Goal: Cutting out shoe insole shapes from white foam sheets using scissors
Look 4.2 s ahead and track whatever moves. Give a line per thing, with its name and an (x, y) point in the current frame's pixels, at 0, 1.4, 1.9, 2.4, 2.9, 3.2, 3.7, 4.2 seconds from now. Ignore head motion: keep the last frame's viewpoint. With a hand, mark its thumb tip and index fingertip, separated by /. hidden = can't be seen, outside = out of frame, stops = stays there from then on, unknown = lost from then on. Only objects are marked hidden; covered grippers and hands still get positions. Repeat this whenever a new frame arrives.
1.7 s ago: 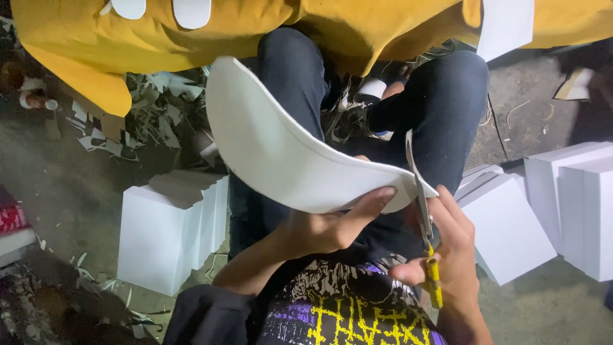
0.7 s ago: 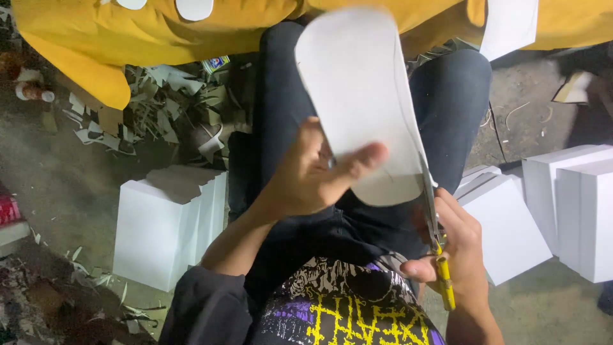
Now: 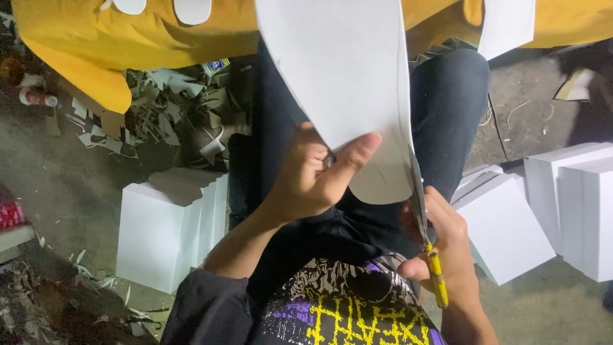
yellow and red handled scissors: (426, 240) (428, 235) (416, 242) (414, 249) (409, 242) (410, 237) (405, 237) (417, 237)
white foam insole: (350, 86) (361, 94) (356, 90) (333, 97) (362, 112) (334, 113) (346, 111) (352, 115)
left hand: (376, 148)/(345, 180) (390, 172)/(391, 176) (372, 141)/(360, 162) (369, 162)/(349, 135) (372, 179)/(356, 137) (382, 203)/(373, 192) (372, 187)/(347, 154) (385, 195)/(370, 167)
right hand: (408, 270)/(404, 229) (399, 261)/(408, 224) (384, 261)/(411, 243) (381, 268)/(400, 244) (374, 289)/(392, 237) (384, 299)/(388, 232) (377, 295)/(383, 230) (403, 297)/(384, 230)

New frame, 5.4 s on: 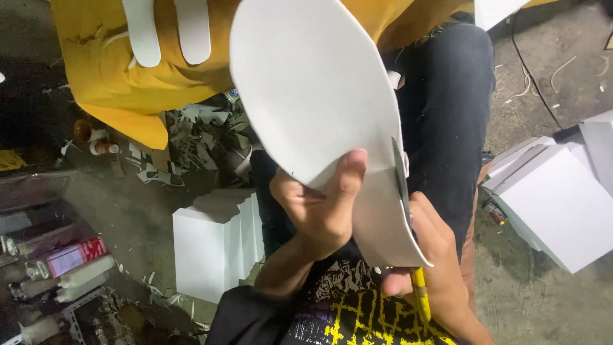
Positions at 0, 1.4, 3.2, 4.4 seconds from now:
yellow and red handled scissors: (411, 228) (419, 229) (449, 181) (423, 198)
white foam insole: (326, 120) (331, 147) hidden hidden
white foam sheet with traced insole outline: (496, 11) (496, 11) (496, 11) (351, 139)
left hand: (360, 165)/(335, 141) (370, 184)/(326, 181) unknown
right hand: (395, 288)/(388, 228) (390, 277)/(396, 232) (435, 170)/(418, 174) (396, 224)/(384, 178)

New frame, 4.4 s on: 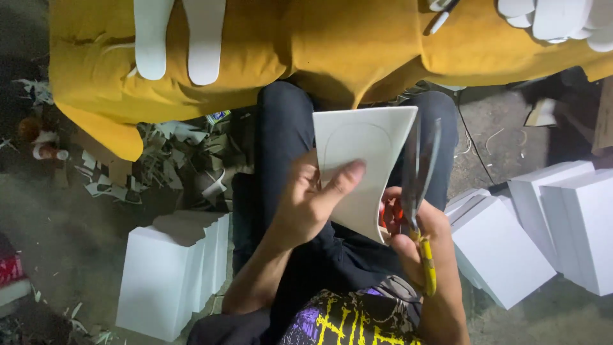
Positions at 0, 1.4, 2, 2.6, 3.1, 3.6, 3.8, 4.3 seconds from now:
yellow and red handled scissors: (414, 222) (405, 244) (405, 251) (410, 255) (415, 256) (416, 249) (409, 237) (394, 240)
white foam sheet with traced insole outline: (362, 168) (358, 191) (361, 202) (367, 211) (363, 215) (355, 212) (330, 222) (331, 204)
left hand: (358, 174)/(368, 156) (363, 187)/(357, 174) (369, 206)/(376, 188) (376, 214)/(365, 221) (374, 215)/(358, 221) (306, 185)/(353, 200) (291, 200)/(293, 197) (382, 206)/(386, 202)
right hand: (397, 241)/(377, 206) (382, 266)/(384, 247) (377, 275)/(374, 232) (384, 283)/(383, 236) (388, 280)/(396, 250) (400, 275)/(395, 244) (391, 261)/(385, 234) (371, 258)/(377, 237)

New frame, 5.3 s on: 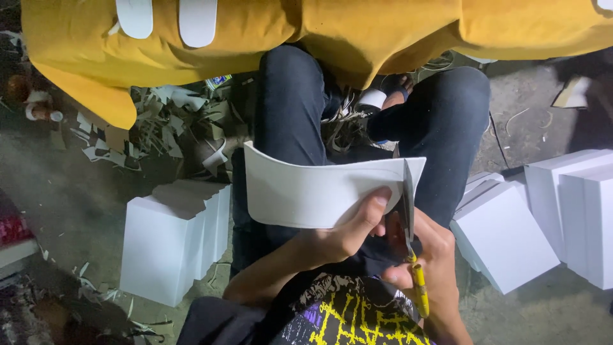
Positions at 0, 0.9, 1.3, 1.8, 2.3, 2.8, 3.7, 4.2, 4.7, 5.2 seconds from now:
yellow and red handled scissors: (410, 245) (410, 248) (414, 249) (412, 249) (409, 248) (412, 250) (409, 268) (406, 245) (397, 254) (406, 259)
white foam sheet with traced insole outline: (328, 194) (307, 161) (315, 139) (334, 140) (331, 118) (330, 123) (342, 123) (323, 128) (295, 124) (330, 140)
left hand: (384, 212)/(392, 188) (369, 216)/(378, 198) (372, 210)/(371, 208) (377, 207)/(382, 150) (370, 178)/(359, 190) (368, 184)/(364, 179) (369, 179)/(365, 186) (341, 184)/(322, 149) (360, 181)/(356, 183) (357, 184)/(346, 173)
right hand: (385, 273)/(382, 238) (384, 280)/(383, 234) (381, 271)/(389, 233) (380, 268)/(386, 231) (379, 273)/(385, 235) (375, 264)/(402, 250) (375, 265)/(391, 245) (391, 267)/(374, 228) (385, 284)/(377, 250) (386, 276)/(376, 238)

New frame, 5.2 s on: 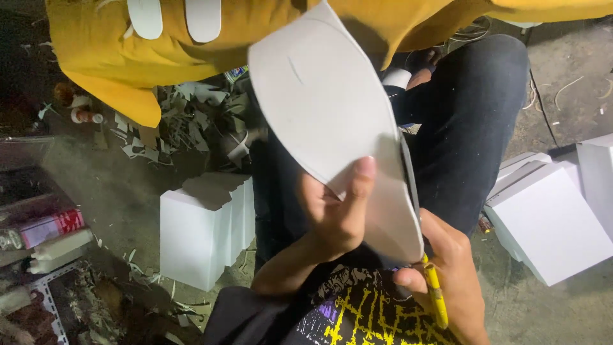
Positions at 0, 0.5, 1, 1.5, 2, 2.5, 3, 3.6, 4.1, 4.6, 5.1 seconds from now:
yellow and red handled scissors: (424, 254) (422, 253) (422, 257) (425, 262) (423, 257) (424, 263) (430, 273) (428, 249) (426, 246) (430, 239) (460, 225)
white foam sheet with traced insole outline: (335, 129) (291, 107) (300, 112) (317, 121) (321, 121) (329, 125) (346, 134) (346, 125) (348, 125) (357, 130) (329, 127)
left hand: (368, 174)/(351, 165) (351, 151)/(323, 130) (355, 152)/(316, 121) (380, 169)/(373, 175) (377, 166)/(368, 169) (379, 170)/(360, 166) (382, 186)/(380, 186) (385, 155)/(373, 131) (384, 156)/(375, 126) (390, 167)/(387, 138) (352, 169)/(357, 146)
right hand: (400, 272)/(392, 230) (393, 277)/(407, 251) (385, 268)/(426, 264) (387, 272)/(405, 251) (405, 280)/(387, 231) (386, 266)/(395, 237) (398, 274)/(392, 231) (401, 271)/(399, 229) (400, 274)/(401, 237) (394, 263)/(400, 215) (436, 236)/(420, 206)

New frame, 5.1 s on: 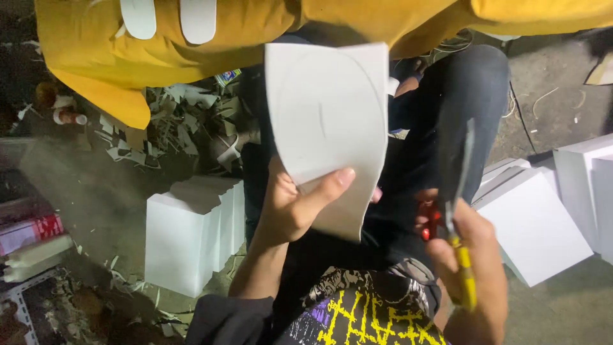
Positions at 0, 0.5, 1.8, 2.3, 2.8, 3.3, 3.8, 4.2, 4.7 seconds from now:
yellow and red handled scissors: (452, 230) (419, 239) (417, 240) (415, 240) (420, 243) (419, 239) (415, 241) (420, 240) (424, 241)
white foam sheet with traced insole outline: (328, 134) (352, 149) (347, 153) (343, 153) (350, 168) (343, 158) (344, 162) (356, 173) (366, 189)
left hand: (350, 175)/(355, 153) (355, 175)/(358, 175) (361, 173)/(344, 159) (357, 170)/(344, 172) (370, 186)/(359, 163) (361, 179)/(356, 154) (360, 172)/(357, 169) (366, 189)/(364, 173) (374, 197)/(380, 182)
right hand: (430, 241)/(413, 212) (394, 259)/(391, 225) (388, 255)/(395, 230) (378, 247)/(414, 243) (382, 258)/(408, 236) (388, 265)/(400, 231) (377, 252)/(413, 242) (381, 254)/(405, 229) (389, 262)/(406, 225)

